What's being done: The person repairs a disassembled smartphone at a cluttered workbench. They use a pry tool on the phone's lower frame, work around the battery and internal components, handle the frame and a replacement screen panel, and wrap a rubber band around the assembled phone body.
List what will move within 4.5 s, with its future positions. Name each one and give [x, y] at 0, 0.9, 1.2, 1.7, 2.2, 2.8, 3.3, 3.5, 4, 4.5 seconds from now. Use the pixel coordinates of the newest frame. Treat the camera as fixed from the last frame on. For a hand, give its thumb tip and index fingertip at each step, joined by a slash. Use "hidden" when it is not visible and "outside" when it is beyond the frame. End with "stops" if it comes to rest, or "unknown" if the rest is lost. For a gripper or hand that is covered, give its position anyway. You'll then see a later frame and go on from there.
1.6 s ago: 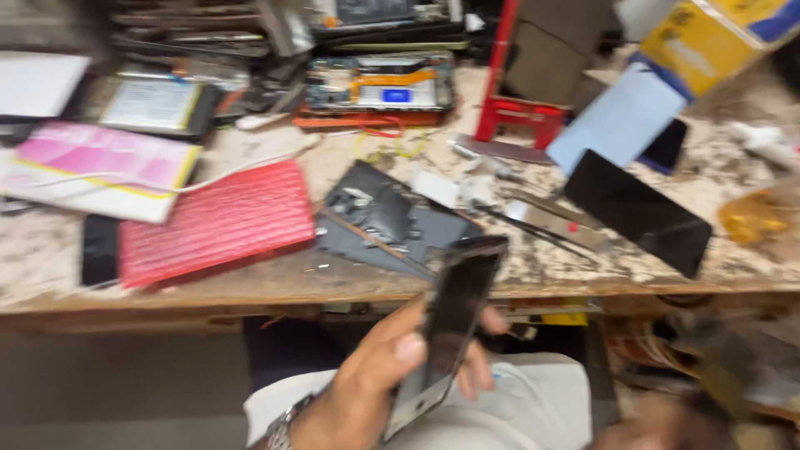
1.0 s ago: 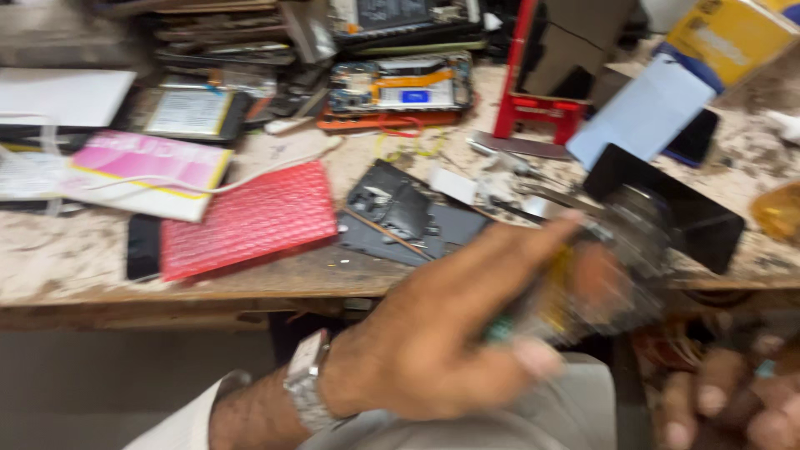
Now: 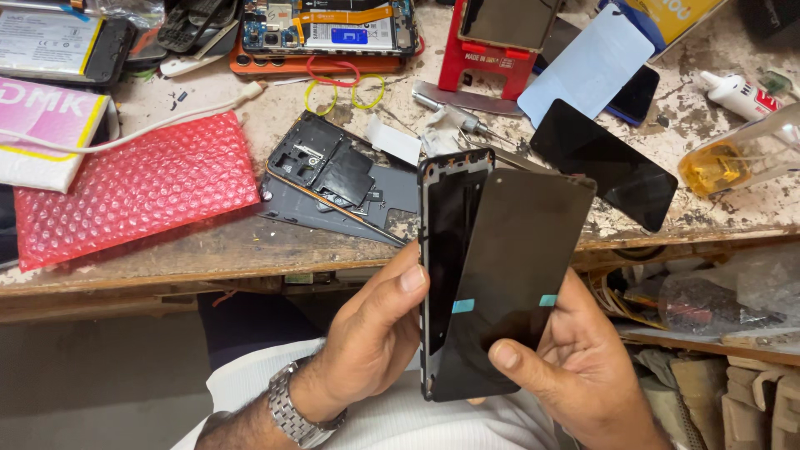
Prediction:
open smartphone body with battery: [448, 269] [430, 281] [430, 286] [431, 314] [428, 326] [425, 335] [364, 276] [363, 279] [356, 291] [369, 329]
black replacement screen panel with teal tabs: [510, 285] [445, 286] [437, 289] [436, 310] [428, 324] [425, 332] [364, 275] [363, 278] [357, 290] hidden
left hand: [415, 264]/[475, 230] [384, 290]/[434, 242] [387, 302]/[438, 257] [437, 344]/[463, 289] [431, 349]/[450, 302] [421, 338]/[449, 308] [370, 279]/[403, 239] [369, 283]/[401, 241] [371, 310]/[381, 247] [376, 264]/[420, 294]
right hand: [502, 344]/[509, 253] [457, 336]/[495, 246] [449, 337]/[500, 256] [484, 297]/[508, 253] [483, 282]/[480, 278] [479, 269]/[469, 247] [456, 345]/[450, 332] [451, 339]/[448, 331] [437, 356]/[443, 336] [507, 344]/[509, 328]

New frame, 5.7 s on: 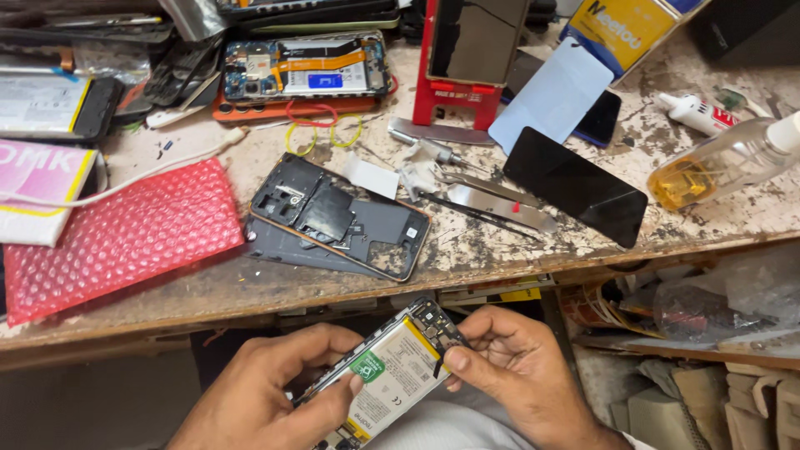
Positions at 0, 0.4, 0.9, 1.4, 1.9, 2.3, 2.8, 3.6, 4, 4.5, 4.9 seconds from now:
open smartphone body with battery: [378, 380] [385, 371] [371, 335] [306, 347] [320, 342] [335, 329] [360, 347] [344, 338] [347, 344] [358, 365] [356, 417]
yellow-green rubber band: [346, 130] [346, 130] [346, 130] [373, 147] [411, 171] [409, 262] [406, 366] [388, 303] [381, 304] [384, 325] [382, 380]
left hand: [360, 388]/[373, 355] [365, 390]/[374, 364] [330, 355]/[337, 333] [288, 363]/[294, 334] [309, 362]/[308, 312] [323, 349]/[325, 302] [341, 374]/[346, 319] [326, 342]/[329, 305] [335, 347]/[333, 283] [346, 372]/[354, 321] [380, 429]/[409, 395]
right hand: [457, 355]/[455, 349] [448, 358]/[445, 349] [438, 321]/[428, 311] [346, 147]/[345, 144] [432, 194]/[452, 150] [565, 404]/[557, 380] [424, 394]/[401, 291] [428, 339]/[452, 325] [412, 330]/[435, 306] [411, 353]/[400, 347] [413, 403]/[394, 373]

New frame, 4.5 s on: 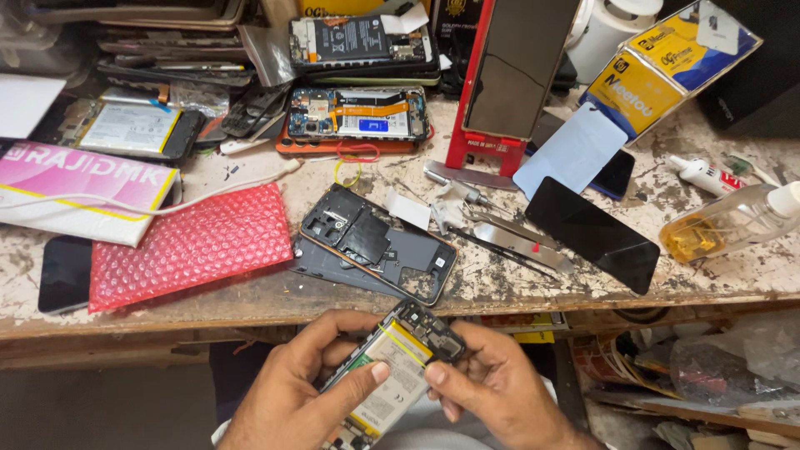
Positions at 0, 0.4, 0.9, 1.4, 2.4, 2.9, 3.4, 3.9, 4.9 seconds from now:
open smartphone body with battery: [385, 378] [380, 427] [365, 373] [392, 385] [372, 376] [364, 399] [347, 393] [351, 395] [350, 365]
yellow-green rubber band: [410, 344] [404, 397] [460, 347] [442, 380] [407, 343] [403, 422] [373, 359] [377, 357] [437, 364]
left hand: [376, 382]/[384, 337] [406, 435]/[431, 409] [376, 357]/[406, 348] [391, 405]/[409, 376] [382, 387]/[416, 366] [360, 423]/[383, 397] [375, 387]/[395, 379] [373, 391]/[398, 358] [166, 273]/[376, 287]
right hand: [434, 371]/[423, 366] [432, 421]/[414, 391] [673, 354]/[619, 363] outside/[422, 331] [544, 411]/[479, 314] outside/[395, 395] [416, 414]/[438, 379] [419, 413]/[435, 365] [464, 346]/[448, 329]

